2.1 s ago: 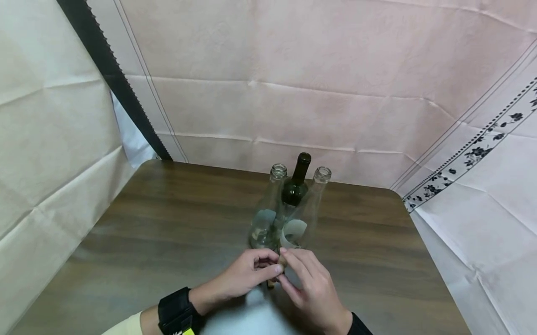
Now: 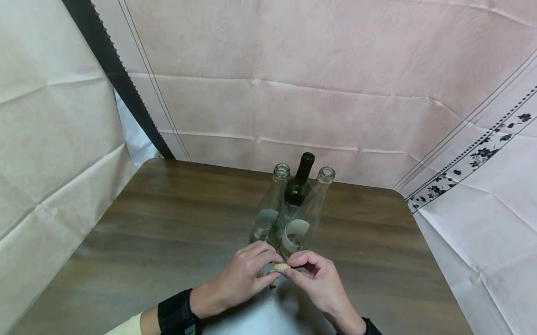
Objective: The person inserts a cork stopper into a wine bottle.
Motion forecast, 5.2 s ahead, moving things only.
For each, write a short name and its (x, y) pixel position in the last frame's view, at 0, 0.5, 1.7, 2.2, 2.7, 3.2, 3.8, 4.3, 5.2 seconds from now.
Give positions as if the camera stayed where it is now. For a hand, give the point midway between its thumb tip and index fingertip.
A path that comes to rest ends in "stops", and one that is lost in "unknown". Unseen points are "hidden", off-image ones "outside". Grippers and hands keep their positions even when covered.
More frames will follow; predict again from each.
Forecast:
tan cork stopper: (281, 268) (290, 265) (295, 266) (293, 267) (289, 270) (287, 270) (280, 262) (259, 241) (229, 206)
clear glass bottle with pale blue label: (270, 213) (270, 213) (270, 217) (256, 228) (235, 243) (223, 249) (222, 250) (221, 251) (222, 257)
left hand: (280, 271) (273, 199) (279, 179) (265, 188) (240, 202) (227, 210) (224, 214) (225, 216) (224, 221)
right hand: (286, 269) (294, 267) (299, 269) (296, 269) (292, 272) (291, 271) (283, 264) (261, 241) (227, 202)

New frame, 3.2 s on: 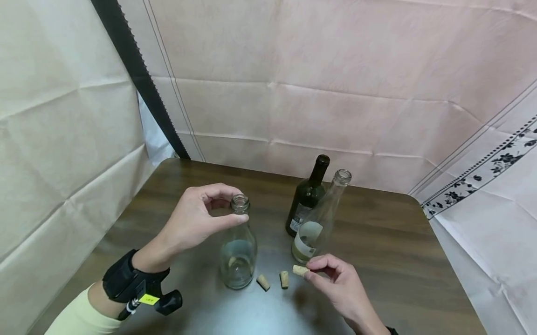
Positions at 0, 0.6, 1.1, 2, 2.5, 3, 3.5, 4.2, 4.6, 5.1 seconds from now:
tan cork stopper: (300, 271) (294, 263) (275, 241) (248, 205) (236, 208) stops
left hand: (243, 209) (241, 213) (241, 215) (241, 220) stops
right hand: (304, 272) (296, 264) (276, 240) (247, 201) (231, 204) (230, 208) (229, 210) (231, 208) stops

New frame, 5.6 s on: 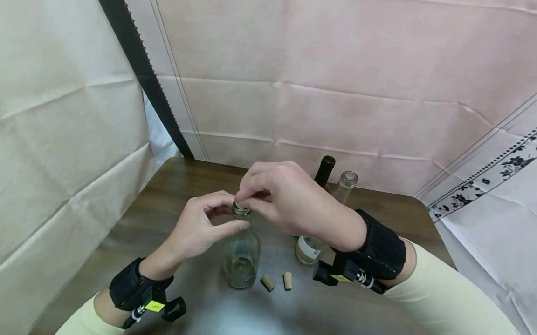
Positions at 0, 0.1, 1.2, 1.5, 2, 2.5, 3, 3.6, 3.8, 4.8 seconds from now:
tan cork stopper: (242, 205) (242, 205) (244, 156) stops
clear glass bottle with pale blue label: (241, 249) (241, 249) (243, 206) stops
left hand: (245, 216) (245, 215) (246, 167) (246, 168) (238, 200) (254, 248) (259, 262) (259, 263) (259, 263) (265, 261)
right hand: (240, 204) (241, 203) (310, 259) (316, 261) (316, 261) (314, 269) (308, 275) (290, 275) (282, 275) (281, 273)

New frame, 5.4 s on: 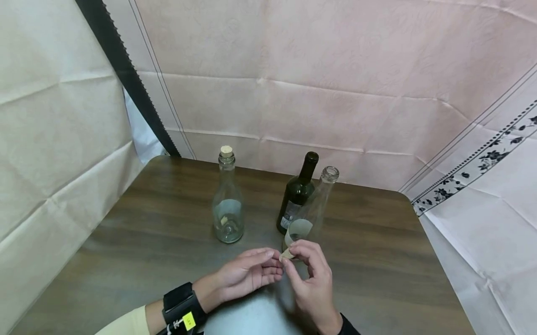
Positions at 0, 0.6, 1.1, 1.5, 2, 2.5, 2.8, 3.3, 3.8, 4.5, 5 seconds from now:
tan cork stopper: (287, 254) (284, 256) (281, 260) (282, 263) (285, 265) (293, 270) (296, 273) (299, 275) (308, 271) (336, 266) (332, 266)
clear glass bottle with white label: (308, 217) (308, 217) (308, 217) (308, 217) (308, 217) (308, 217) (308, 217) (307, 220) (308, 223) (294, 250) (289, 266)
left hand: (275, 256) (277, 260) (272, 258) (274, 263) (278, 266) (298, 213) (315, 189) (327, 187) (328, 188) (316, 212) (308, 232)
right hand: (285, 258) (282, 260) (290, 259) (286, 262) (288, 265) (294, 270) (296, 274) (299, 276) (309, 272) (338, 265) (334, 265)

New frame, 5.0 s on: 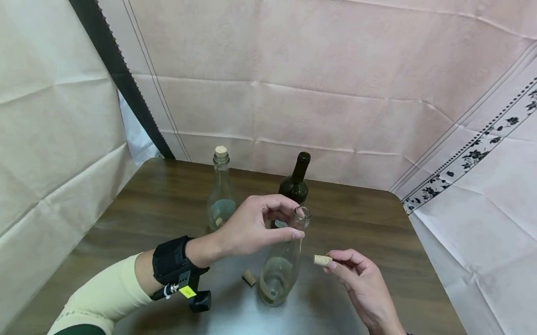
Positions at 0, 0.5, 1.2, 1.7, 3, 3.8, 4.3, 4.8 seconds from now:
tan cork stopper: (323, 261) (328, 234) (311, 211) (301, 216) (300, 217) (335, 197) (358, 185) (364, 181)
clear glass bottle with white label: (282, 262) (281, 263) (280, 263) (281, 262) (281, 262) (304, 248) (328, 233) (331, 228)
left hand: (300, 227) (300, 233) (299, 233) (298, 234) (297, 232) (328, 216) (350, 201) (354, 197)
right hand: (326, 260) (334, 233) (317, 206) (300, 218) (297, 219) (334, 251) (315, 284) (314, 284)

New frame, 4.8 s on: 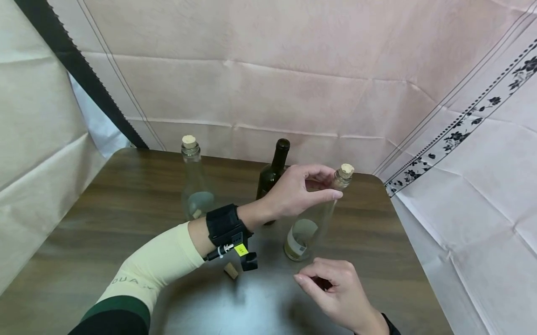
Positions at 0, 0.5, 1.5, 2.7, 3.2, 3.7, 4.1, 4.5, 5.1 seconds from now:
tan cork stopper: (231, 271) (231, 271) (231, 271) (225, 263) (224, 263) (241, 235) (259, 232) (258, 233) (250, 251)
left hand: (337, 187) (326, 192) (235, 247) (214, 257) (214, 256) (237, 240) (256, 237) (254, 238) (246, 253)
right hand: (295, 282) (293, 279) (277, 276) (223, 262) (224, 264) (248, 235) (265, 229) (265, 232) (261, 247)

